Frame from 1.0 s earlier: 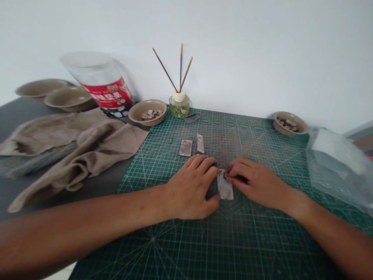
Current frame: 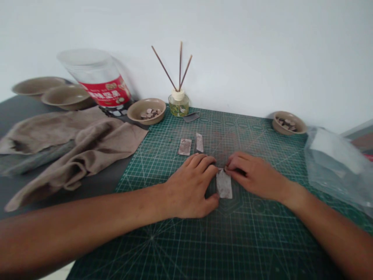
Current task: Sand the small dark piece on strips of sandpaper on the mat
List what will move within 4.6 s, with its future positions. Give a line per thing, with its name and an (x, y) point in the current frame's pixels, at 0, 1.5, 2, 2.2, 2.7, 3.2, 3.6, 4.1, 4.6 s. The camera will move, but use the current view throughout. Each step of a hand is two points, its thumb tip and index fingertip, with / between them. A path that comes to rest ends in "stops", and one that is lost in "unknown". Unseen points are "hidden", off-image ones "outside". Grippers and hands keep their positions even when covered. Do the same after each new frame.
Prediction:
small dark piece: (226, 170) (248, 155) (245, 161) (245, 158) (248, 166) (246, 163) (247, 160) (249, 157) (232, 171)
narrow gray strip: (199, 142) (199, 142) (199, 142) (199, 142) (199, 142) (205, 159) (212, 169) (235, 172) (235, 175)
left hand: (219, 196)/(219, 173) (252, 165)/(254, 153) (253, 154)/(252, 157) (246, 144)/(254, 154) (255, 161)/(258, 162) (213, 162)/(218, 152) (208, 173)/(235, 155) (234, 186)/(241, 159) (231, 186)/(231, 168)
right hand: (230, 177)/(229, 179) (255, 156)/(252, 160) (250, 160)/(240, 153) (252, 160)/(244, 153) (251, 164)/(245, 157) (254, 158)/(249, 161) (255, 157)/(252, 158) (255, 159)/(253, 161) (236, 177)/(232, 177)

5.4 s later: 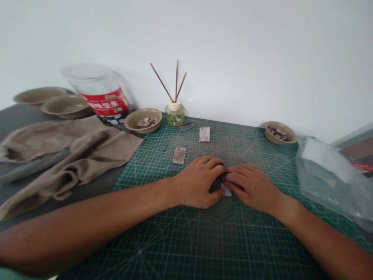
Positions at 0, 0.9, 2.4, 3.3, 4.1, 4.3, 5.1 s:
small dark piece: (224, 176) (222, 182) (228, 184) (225, 173) (226, 187) (227, 176) (227, 187)
right hand: (228, 184)/(223, 183) (227, 187)/(224, 187) (230, 190)/(229, 194) (230, 183)/(227, 186) (231, 189)/(228, 193) (232, 183)/(227, 186) (231, 190)/(229, 194)

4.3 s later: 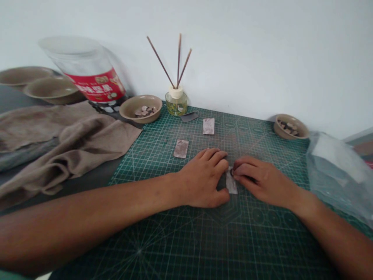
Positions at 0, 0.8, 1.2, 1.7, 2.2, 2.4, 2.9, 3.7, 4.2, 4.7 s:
small dark piece: (233, 173) (233, 185) (229, 182) (234, 175) (229, 176) (236, 183) (230, 169) (233, 184) (232, 168) (232, 184)
right hand: (238, 181)/(233, 183) (237, 188)/(235, 191) (236, 184)/(234, 187) (236, 182)/(233, 185) (238, 184)/(235, 186) (239, 187)/(236, 190) (237, 177)/(235, 179) (237, 186)/(234, 190) (239, 178)/(235, 180) (236, 185)/(234, 189)

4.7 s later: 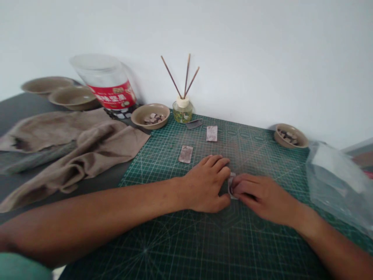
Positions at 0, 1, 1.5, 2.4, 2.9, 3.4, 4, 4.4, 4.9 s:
small dark piece: (232, 188) (229, 185) (234, 182) (233, 177) (228, 182) (235, 181) (233, 176) (234, 185) (230, 175)
right hand: (236, 189)/(234, 193) (236, 187)/(232, 190) (236, 189)/(233, 193) (237, 184)/(234, 186) (235, 187)/(231, 190) (237, 187)/(236, 191) (237, 184)/(235, 188) (236, 188)/(235, 193) (236, 181)/(234, 184)

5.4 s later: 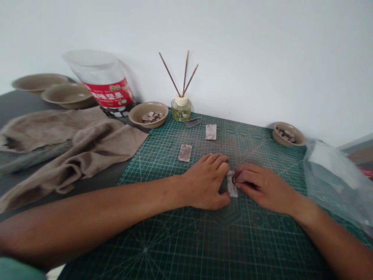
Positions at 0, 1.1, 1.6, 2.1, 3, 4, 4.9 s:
small dark piece: (234, 179) (228, 182) (234, 181) (230, 174) (230, 178) hidden (231, 159)
left hand: (229, 195)/(227, 174) (229, 195)/(228, 174) (229, 195)/(228, 173) (228, 195)/(228, 173) (229, 195)/(228, 173) (227, 178)/(233, 166) (232, 167)/(237, 153)
right hand: (237, 186)/(234, 189) (236, 185)/(233, 188) (236, 185)/(236, 190) (237, 181)/(236, 184) (236, 182)/(235, 185) (247, 226)/(232, 211) (234, 196)/(231, 183)

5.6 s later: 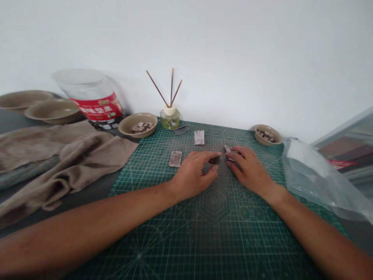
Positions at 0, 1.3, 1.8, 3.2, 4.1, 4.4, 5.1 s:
small dark piece: (214, 160) hidden (223, 173) (230, 167) (215, 183) stops
mottled brown-gray rectangular strip: (175, 159) (175, 159) (175, 159) (204, 169) (215, 182) (214, 181) (214, 185)
left hand: (215, 167)/(221, 155) (227, 171)/(222, 178) (224, 170)/(232, 169) (204, 183)/(214, 169) (210, 191)/(216, 175) (209, 191)/(216, 174) (212, 196)/(215, 182)
right hand: (229, 164)/(224, 159) (226, 175)/(218, 173) (228, 172)/(219, 169) (234, 168)/(228, 165) (223, 194)/(212, 189) (221, 195)/(212, 195) (218, 197)/(215, 197)

